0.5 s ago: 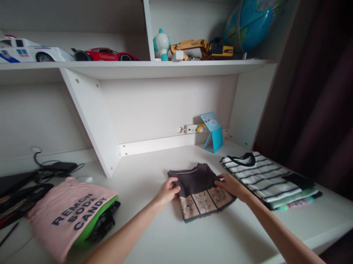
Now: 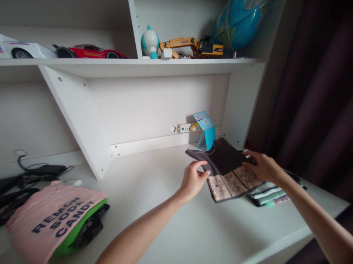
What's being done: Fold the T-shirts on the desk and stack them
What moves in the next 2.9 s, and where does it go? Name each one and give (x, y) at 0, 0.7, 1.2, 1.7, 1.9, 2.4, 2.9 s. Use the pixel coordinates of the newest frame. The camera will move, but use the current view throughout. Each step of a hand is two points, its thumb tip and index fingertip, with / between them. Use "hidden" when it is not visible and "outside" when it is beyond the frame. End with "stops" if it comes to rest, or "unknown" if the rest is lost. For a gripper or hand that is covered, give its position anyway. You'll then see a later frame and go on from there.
dark gray T-shirt with tan print: (227, 170) (237, 171) (243, 172) stops
pink T-shirt with lettering: (56, 216) (56, 216) (56, 216) (56, 216) (49, 231) (45, 234) (23, 235)
left hand: (209, 173)/(208, 164) (227, 185)/(222, 174) (177, 201)/(181, 203) (179, 207)/(181, 207) (177, 205)/(181, 206) (178, 205)/(181, 205) (165, 203)/(171, 202)

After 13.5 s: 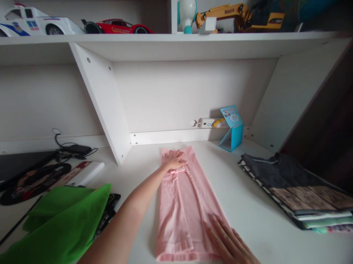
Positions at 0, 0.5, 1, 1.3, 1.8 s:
pink T-shirt with lettering: (186, 199) (194, 191) (203, 181) (198, 181) (197, 176)

